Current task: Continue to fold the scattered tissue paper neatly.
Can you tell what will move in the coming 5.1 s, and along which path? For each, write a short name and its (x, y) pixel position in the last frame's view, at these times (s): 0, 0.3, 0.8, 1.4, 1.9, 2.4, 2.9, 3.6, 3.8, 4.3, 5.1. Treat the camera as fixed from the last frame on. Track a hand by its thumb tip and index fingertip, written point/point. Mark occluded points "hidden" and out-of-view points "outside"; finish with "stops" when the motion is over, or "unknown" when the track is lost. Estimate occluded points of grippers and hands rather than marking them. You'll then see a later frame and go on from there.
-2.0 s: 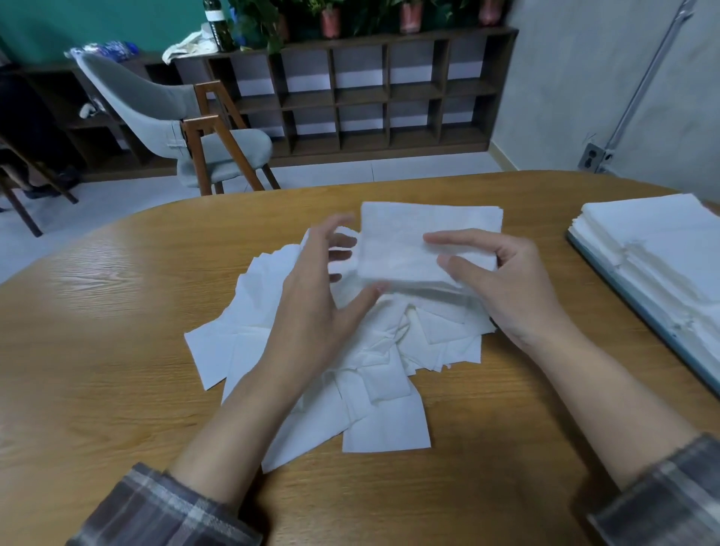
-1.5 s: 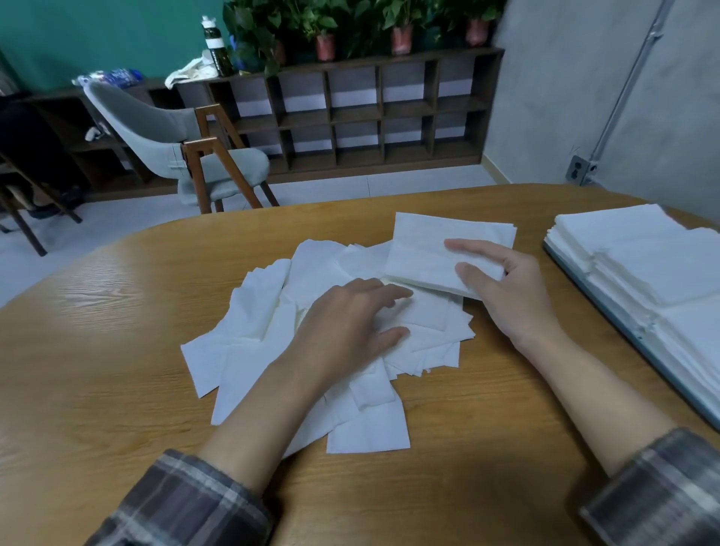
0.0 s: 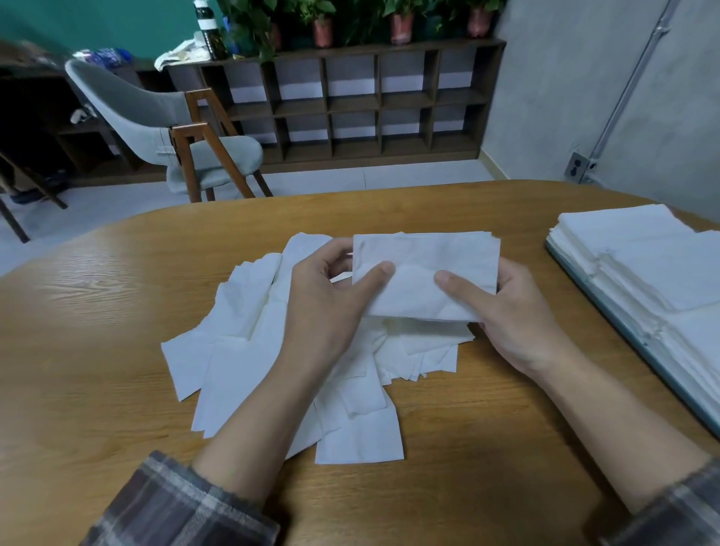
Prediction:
stack of folded white tissues: (425, 276) (430, 272) (433, 270) (449, 257) (452, 238) (421, 284) (420, 287) (452, 258) (467, 257) (459, 259) (434, 244)
white tissue sheet: hidden hidden (427, 334) (436, 315) (434, 285) (417, 280) (419, 285) hidden hidden hidden hidden
white tissue sheet: hidden hidden hidden hidden hidden hidden hidden hidden (411, 321) (402, 316) (423, 294)
left hand: (385, 264)/(382, 253) (412, 263)/(359, 210) (420, 295)/(390, 231) (419, 305)/(420, 310) (432, 302)/(420, 271) (393, 267)/(381, 252) (397, 268)/(384, 254) (418, 297)/(382, 234) (426, 343)/(410, 322) (396, 320)/(400, 325) (390, 257)/(391, 248)
right hand: (442, 274)/(435, 257) (446, 272)/(460, 206) (451, 280)/(442, 252) (471, 269)/(448, 245) (452, 268)/(453, 265) (454, 271)/(440, 238) (440, 273)/(440, 227) (466, 265)/(457, 244) (476, 263)/(465, 245) (472, 265)/(459, 249) (451, 270)/(440, 265)

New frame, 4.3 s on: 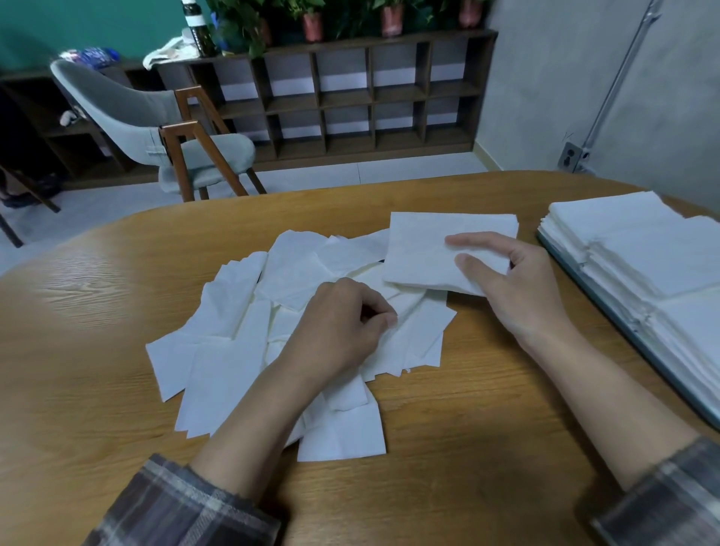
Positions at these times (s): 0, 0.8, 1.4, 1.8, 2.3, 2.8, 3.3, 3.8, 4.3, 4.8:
stack of folded white tissues: (450, 251) (424, 236) (431, 222) (432, 221) (435, 237) (448, 231) (460, 229) (448, 237) (436, 257) (438, 253)
white tissue sheet: (394, 310) (412, 286) (428, 272) (431, 299) (429, 287) (433, 282) (421, 293) (427, 373) stops
left hand: (388, 313)/(393, 318) (379, 251)/(380, 241) (385, 262)/(382, 239) (377, 261)/(385, 253) (366, 266)/(384, 241) (385, 267)/(370, 244) (375, 293)/(389, 262) (367, 268)/(376, 262) (382, 252)/(366, 228) (385, 258)/(367, 234)
right hand: (462, 257)/(449, 241) (440, 262)/(430, 257) (460, 244)/(446, 239) (486, 218)/(447, 228) (467, 238)/(448, 240) (475, 231)/(461, 239) (476, 231)/(457, 238) (480, 227)/(465, 220) (465, 244)/(450, 246) (467, 240)/(448, 233)

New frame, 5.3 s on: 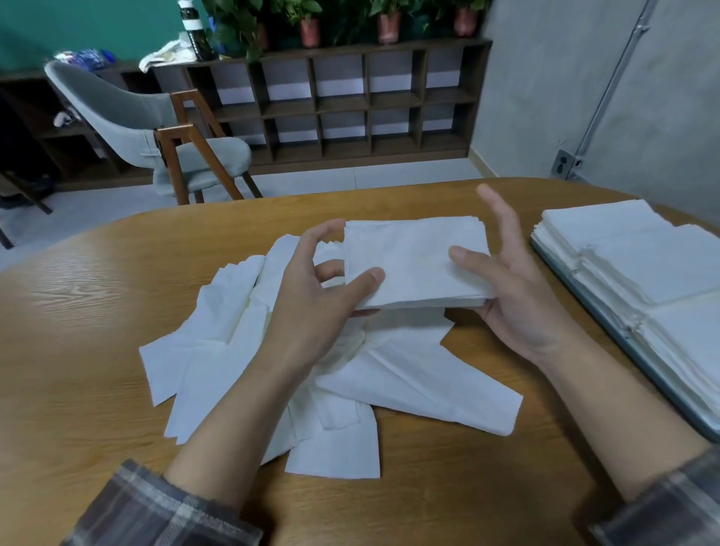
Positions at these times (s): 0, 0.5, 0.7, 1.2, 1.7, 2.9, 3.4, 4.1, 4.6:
stack of folded white tissues: (416, 262) (422, 266) (446, 260) (451, 254) (433, 256) (409, 280) (400, 289) (424, 273) (433, 274)
white tissue sheet: (421, 382) (421, 382) (421, 382) (422, 355) (383, 309) (386, 305) (396, 299) hidden hidden
left hand: (381, 266)/(347, 220) (388, 275)/(350, 215) (406, 303)/(371, 254) (404, 318)/(410, 279) (342, 252)/(339, 211) (380, 272)/(375, 254) (382, 263)/(363, 234) (404, 290)/(374, 237) (437, 366)/(425, 356)
right hand: (446, 248)/(467, 189) (441, 272)/(431, 252) (455, 264)/(445, 244) (462, 260)/(449, 242) (459, 234)/(429, 247) (424, 279)/(405, 282) (424, 270)/(411, 250) (437, 276)/(428, 253) (442, 279)/(431, 260)

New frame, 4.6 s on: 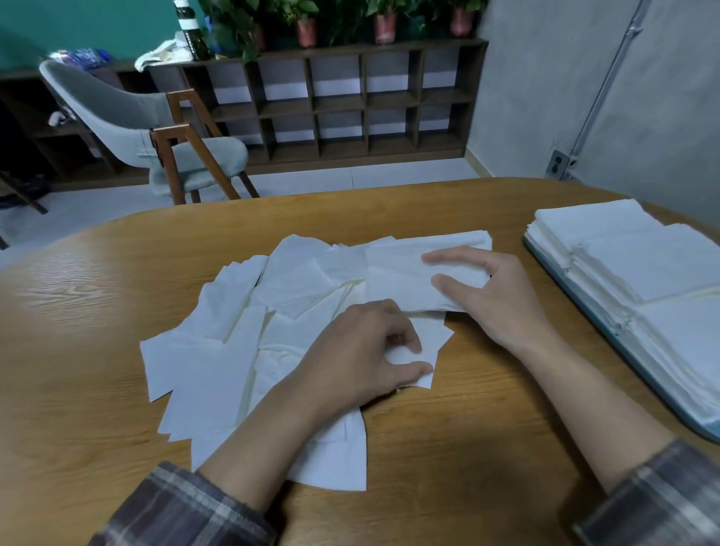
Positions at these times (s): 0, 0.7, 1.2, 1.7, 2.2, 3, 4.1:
stack of folded white tissues: (428, 272) (429, 231) (449, 240) (405, 279) (407, 280) (416, 270) (418, 274)
white tissue sheet: (416, 340) (412, 270) (416, 285) (400, 273) (406, 278) hidden hidden
white tissue sheet: hidden (396, 356) (396, 356) (396, 356) (396, 356) (396, 356) (405, 288)
left hand: (431, 363)/(419, 354) (387, 279)/(388, 293) (403, 296)/(388, 258) (374, 261)/(351, 228) (371, 260)/(342, 228) (397, 282)/(357, 222) (375, 274)/(380, 255)
right hand: (436, 278)/(425, 259) (449, 268)/(424, 252) (450, 246)/(448, 248) (427, 274)/(416, 244) (425, 270)/(423, 212) (437, 276)/(427, 255) (421, 269)/(412, 272)

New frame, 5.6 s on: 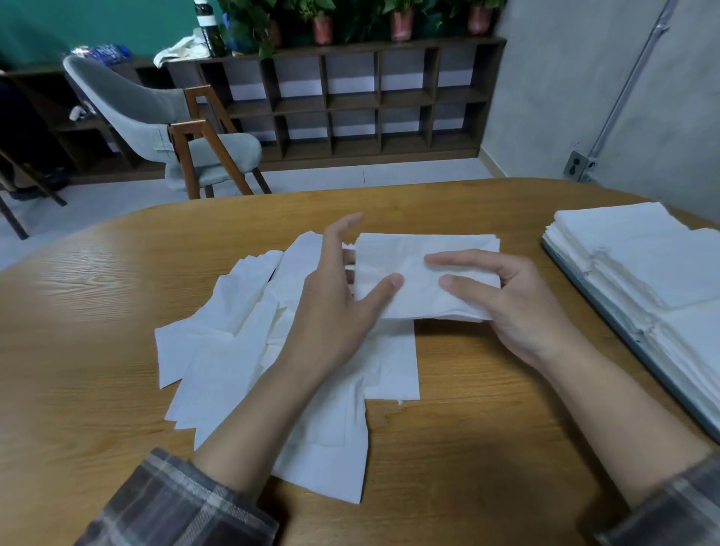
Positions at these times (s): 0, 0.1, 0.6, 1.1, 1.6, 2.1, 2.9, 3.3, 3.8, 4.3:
stack of folded white tissues: (425, 276) (439, 268) (447, 267) (430, 251) (418, 284) (419, 286) (419, 279) (417, 294) (459, 295) (662, 300)
white tissue sheet: (391, 360) (391, 360) (395, 365) (428, 309) (418, 288) (419, 287) hidden hidden hidden hidden
left hand: (402, 276)/(369, 222) (406, 291)/(377, 248) (406, 340)/(404, 343) (385, 283)/(400, 288) (391, 277)/(378, 249) (394, 272)/(375, 243) (383, 271)/(406, 248) (404, 305)/(394, 256) (422, 288)/(434, 245) (607, 304)/(646, 254)
right hand: (441, 281)/(429, 261) (452, 271)/(440, 254) (459, 270)/(446, 254) (489, 238)/(437, 264) (440, 271)/(430, 244) (440, 265)/(429, 239) (432, 293)/(424, 246) (423, 310)/(417, 261) (474, 321)/(480, 254) (710, 317)/outside

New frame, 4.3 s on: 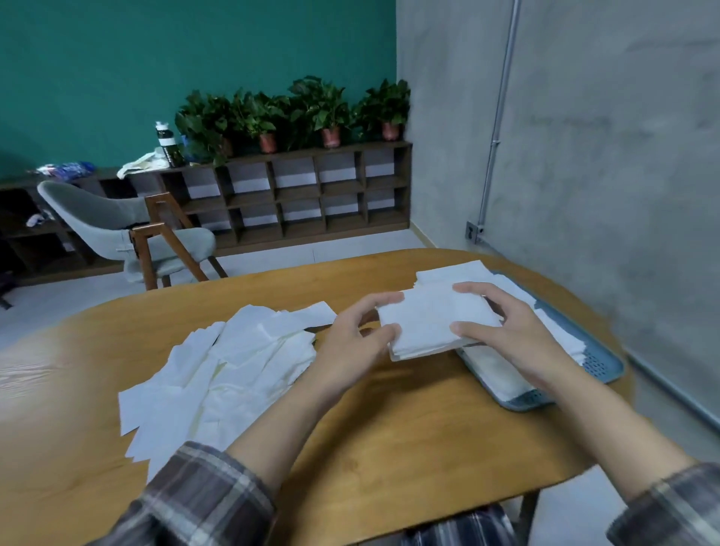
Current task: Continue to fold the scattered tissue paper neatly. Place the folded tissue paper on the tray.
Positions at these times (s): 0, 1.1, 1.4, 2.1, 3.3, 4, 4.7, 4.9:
stack of folded white tissues: (436, 320) (513, 330) (495, 312) stops
white tissue sheet: hidden hidden hidden hidden (299, 334) (289, 347) (324, 309) (325, 307)
left hand: (396, 325)/(405, 296) (501, 331)/(492, 314) (511, 338)/(485, 299) (501, 318)/(474, 281) (256, 388)/(252, 375) (287, 344)/(289, 334) (273, 355)/(274, 343) (269, 349)/(274, 347)
right hand: (453, 325)/(452, 289) (542, 322)/(534, 294) (506, 313)/(496, 284) (502, 308)/(493, 279) (333, 343)/(320, 321) (300, 341)/(292, 341) (335, 319)/(320, 306) (338, 315)/(321, 300)

